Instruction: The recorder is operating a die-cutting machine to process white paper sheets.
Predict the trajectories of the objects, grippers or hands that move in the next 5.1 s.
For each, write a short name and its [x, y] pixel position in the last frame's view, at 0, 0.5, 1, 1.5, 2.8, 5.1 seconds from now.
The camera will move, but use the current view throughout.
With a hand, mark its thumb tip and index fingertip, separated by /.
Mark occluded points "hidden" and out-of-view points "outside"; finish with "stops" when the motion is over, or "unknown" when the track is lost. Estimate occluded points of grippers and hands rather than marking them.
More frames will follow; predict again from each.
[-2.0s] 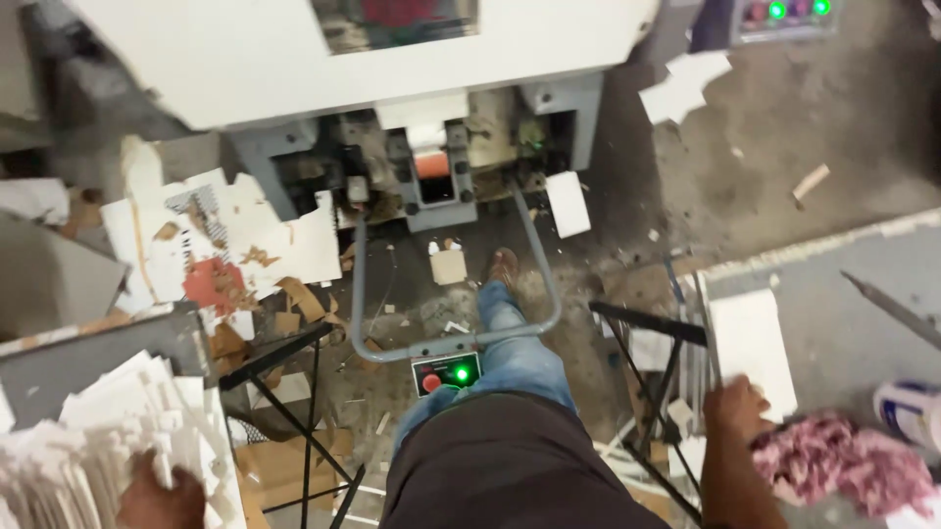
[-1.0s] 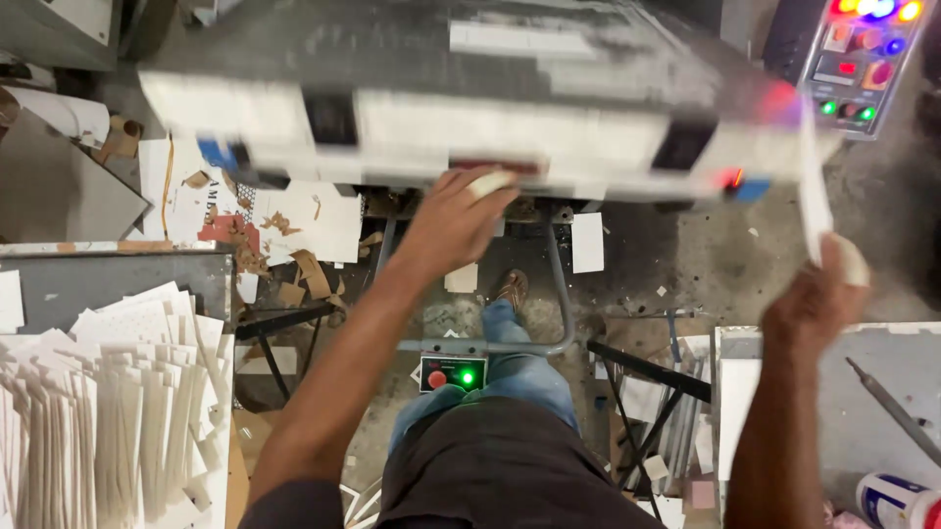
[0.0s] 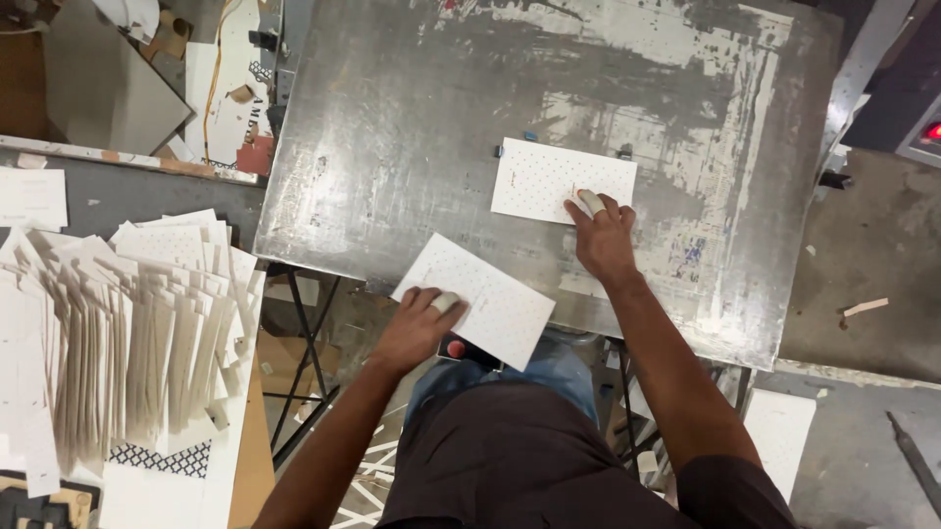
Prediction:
white paper sheet: [473, 300] [232, 295] [17, 345] hidden hidden hidden
white paper sheet: [565, 184] [562, 185] hidden hidden [584, 159] hidden
white paper sheet: [776, 441] [776, 441] [776, 441] [776, 441] [875, 292] hidden
left hand: [441, 327]/[461, 303] [186, 333]/[207, 321] [37, 428]/[23, 419] [181, 381]/[160, 361] [562, 234]/[574, 190] [74, 376]/[47, 336]
right hand: [584, 225]/[567, 204] [561, 226]/[565, 188] unknown

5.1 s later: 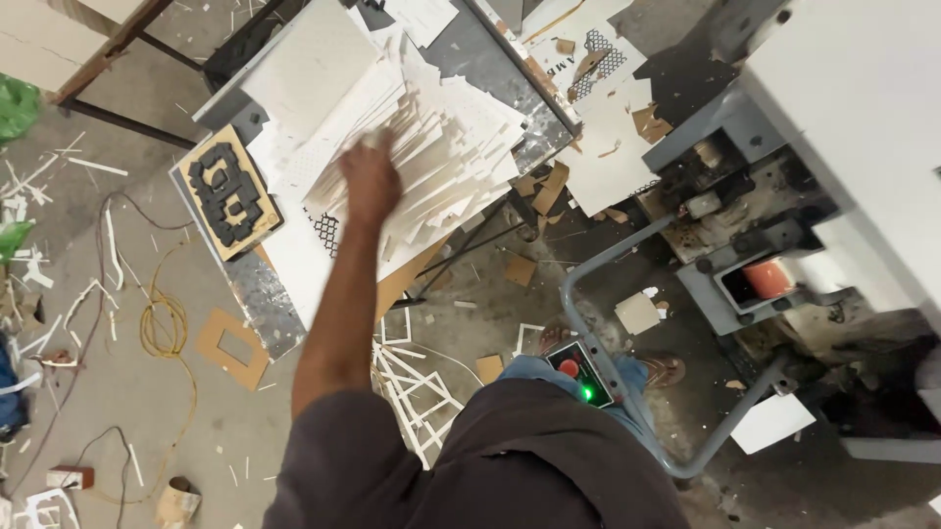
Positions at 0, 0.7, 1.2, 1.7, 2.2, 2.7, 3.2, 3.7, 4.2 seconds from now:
white paper sheet: hidden hidden outside [845, 384] [705, 404] [655, 318] [374, 103] [385, 111] hidden
white paper sheet: outside outside outside outside [841, 386] [855, 384] hidden hidden hidden
left hand: [379, 169]/[391, 132] [534, 298]/[550, 291] [670, 332]/[705, 336] [754, 429]/[794, 387] [626, 398]/[664, 398] [584, 309]/[622, 308] [324, 125]/[328, 125] [356, 171]/[353, 139] [495, 193]/[513, 174]

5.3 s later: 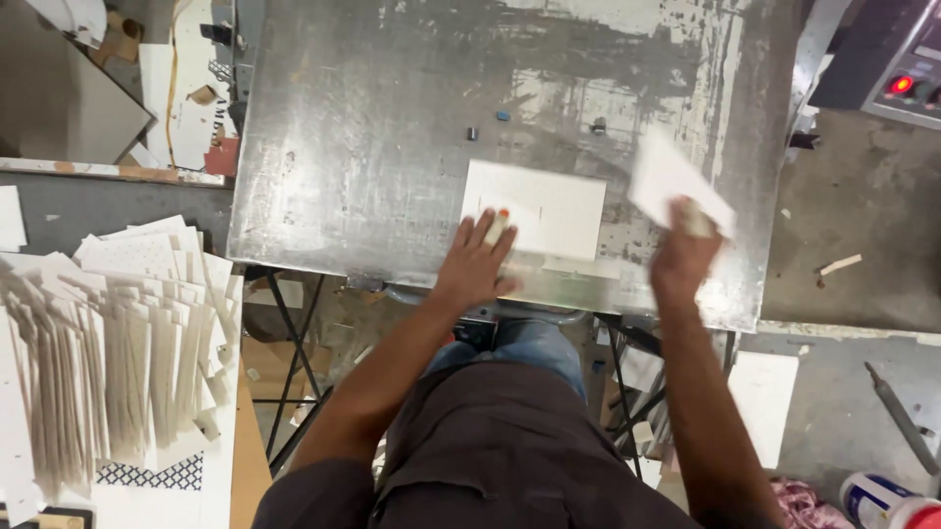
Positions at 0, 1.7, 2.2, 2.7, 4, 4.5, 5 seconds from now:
white paper sheet: [681, 185] hidden hidden hidden [361, 272] outside hidden
white paper sheet: [762, 408] [762, 408] [823, 390] [887, 371] [529, 169] [528, 186] outside
right hand: [678, 203]/[669, 207] [682, 269]/[720, 251] unknown

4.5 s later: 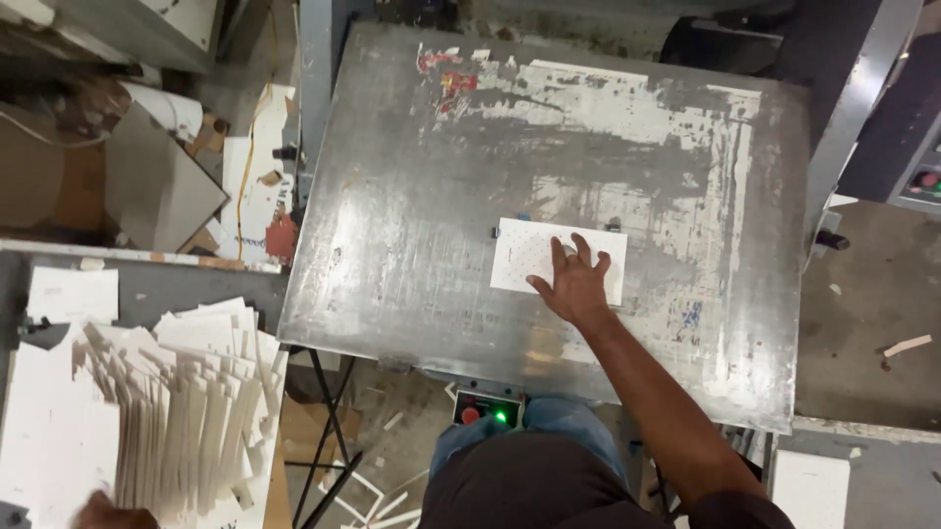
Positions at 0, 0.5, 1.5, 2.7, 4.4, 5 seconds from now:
white paper sheet: [559, 260] [591, 87] hidden [518, 331] hidden hidden
white paper sheet: [810, 491] [810, 491] [836, 497] [566, 253] hidden hidden
white paper sheet: hidden hidden hidden [814, 495] [814, 495] [797, 476]
left hand: [134, 510]/[117, 497] [166, 455]/[137, 443] [406, 344]/[414, 325] [506, 370]/[521, 340] [245, 408]/[232, 384] [318, 366]/[326, 339]
right hand: [532, 278]/[558, 240] [628, 169]/[657, 133] outside [574, 291]/[560, 270] [756, 430]/[843, 434] [812, 510]/[816, 523]

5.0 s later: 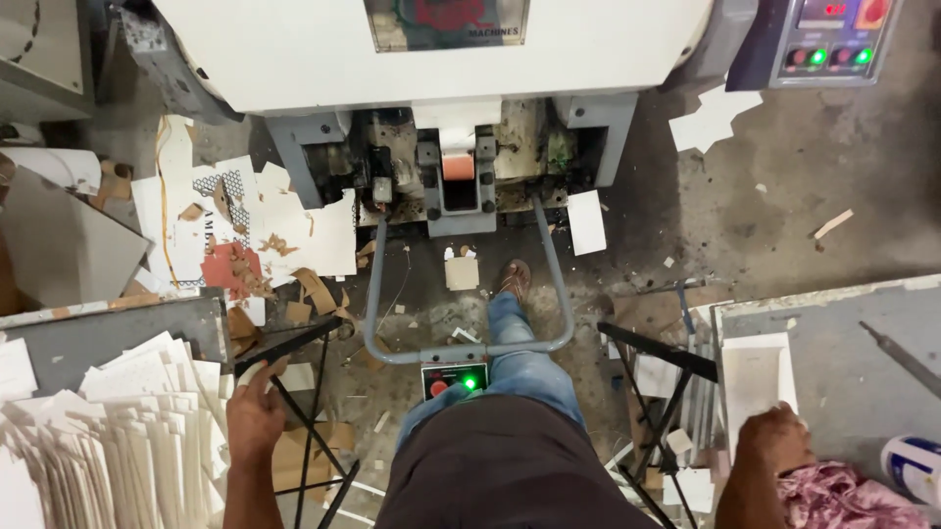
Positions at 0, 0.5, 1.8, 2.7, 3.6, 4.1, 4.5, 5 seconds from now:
white paper sheet: hidden hidden [303, 357] [1, 505] hidden hidden hidden hidden
white paper sheet: [756, 382] [883, 286] [480, 212] hidden hidden hidden [486, 198] [463, 308]
white paper sheet: hidden [748, 400] [748, 400] [748, 400] [769, 377] [756, 396] [786, 249] [496, 223]
left hand: [272, 392]/[274, 363] [391, 269]/[405, 245] [281, 388]/[288, 353] outside/[88, 520] [301, 392]/[303, 369] [367, 329]/[377, 303] [492, 255]/[485, 211] [450, 351]/[454, 320]
right hand: [774, 410]/[780, 420] [885, 345]/[874, 350] [492, 246]/[471, 225] [591, 154]/[614, 120] [781, 401]/[779, 420] [793, 419]/[791, 428] [800, 302]/[796, 296] [516, 254]/[500, 234]

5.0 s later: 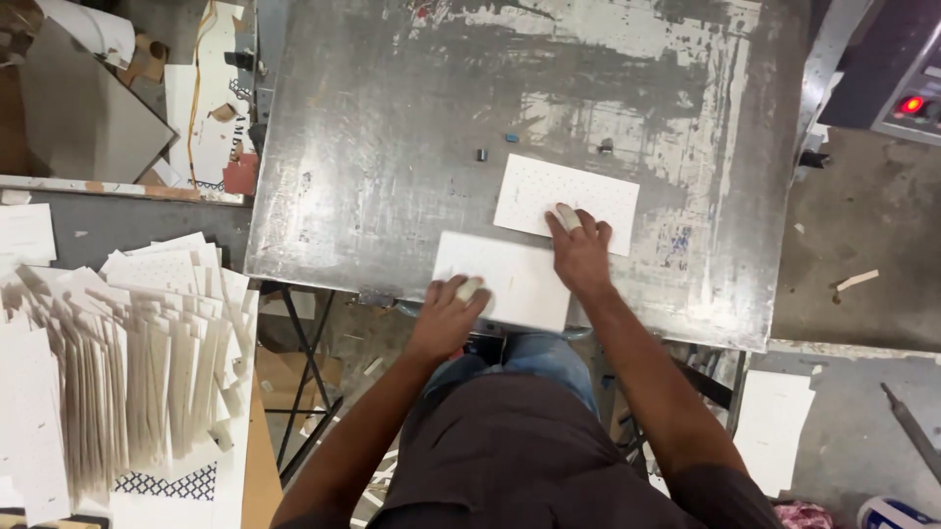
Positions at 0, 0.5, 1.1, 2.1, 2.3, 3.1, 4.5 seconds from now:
white paper sheet: [503, 281] [360, 295] [34, 386] hidden hidden hidden hidden
white paper sheet: [566, 203] [547, 186] [585, 61] hidden hidden [547, 177] [18, 357]
white paper sheet: [770, 426] [770, 426] [770, 426] [740, 434] [734, 403] [688, 144] [555, 122]
left hand: [475, 320]/[486, 291] [311, 338]/[333, 305] [66, 436]/[64, 434] [232, 299]/[234, 277] [280, 280]/[284, 256] [544, 248]/[538, 196] [42, 408]/[38, 385]
right hand: [563, 238]/[551, 215] [545, 223]/[533, 200] [592, 125]/[610, 79] [757, 466]/[754, 475] unknown

